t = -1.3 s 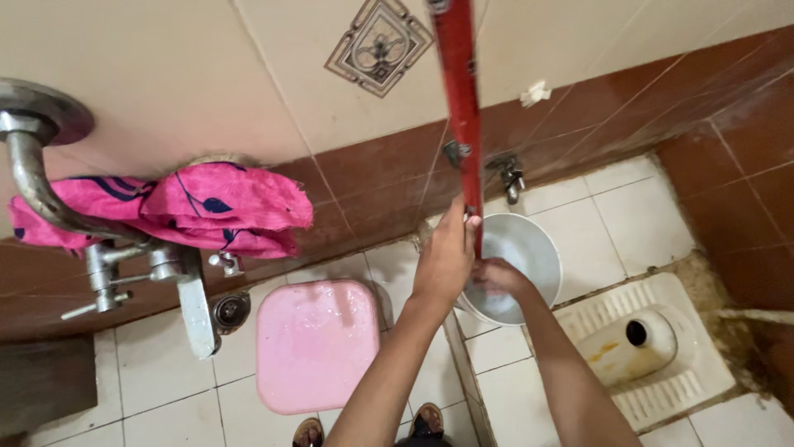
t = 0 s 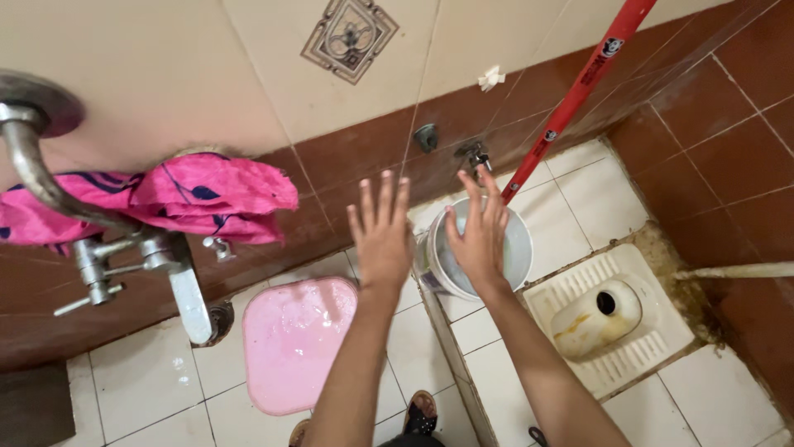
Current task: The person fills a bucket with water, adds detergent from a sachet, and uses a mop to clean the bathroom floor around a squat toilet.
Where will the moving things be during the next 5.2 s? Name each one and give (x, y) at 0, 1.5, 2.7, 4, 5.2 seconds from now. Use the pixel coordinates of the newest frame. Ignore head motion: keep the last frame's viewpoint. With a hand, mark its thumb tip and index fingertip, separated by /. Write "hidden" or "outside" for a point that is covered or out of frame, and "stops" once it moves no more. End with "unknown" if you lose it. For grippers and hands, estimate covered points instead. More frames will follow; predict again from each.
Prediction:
pink plastic stool: (301, 343) (293, 338) (308, 343) outside outside
left hand: (409, 225)/(404, 179) (251, 359)/(228, 356) (226, 341)/(233, 359) (428, 374)/(418, 386) (547, 433)/(545, 411)
right hand: (449, 212)/(464, 173) (352, 330)/(366, 310) (391, 331)/(389, 331) outside outside

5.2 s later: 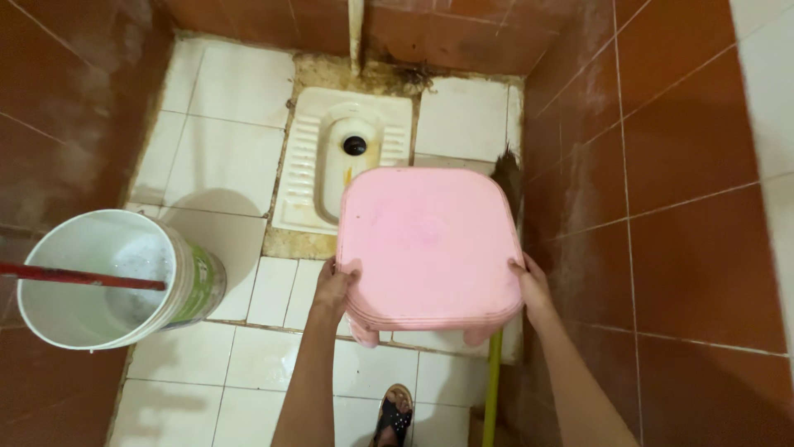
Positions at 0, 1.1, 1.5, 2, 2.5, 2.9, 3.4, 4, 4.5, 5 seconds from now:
pink plastic stool: (429, 246) (424, 254) (423, 260) (423, 270) (409, 265) (404, 259) (418, 276) stops
left hand: (353, 272)/(344, 256) (360, 294)/(337, 283) (359, 305)/(335, 284) (356, 310)/(336, 299) (361, 284)/(352, 270) (368, 321)/(362, 299) (326, 343)/(323, 315) (189, 409)/(189, 356) outside unknown
right hand: (510, 262)/(513, 252) (498, 270)/(503, 255) (493, 289)/(500, 267) (485, 307)/(499, 284) (457, 322)/(480, 296) (450, 322)/(464, 294) (425, 330)/(432, 294) (295, 368)/(265, 310) outside outside

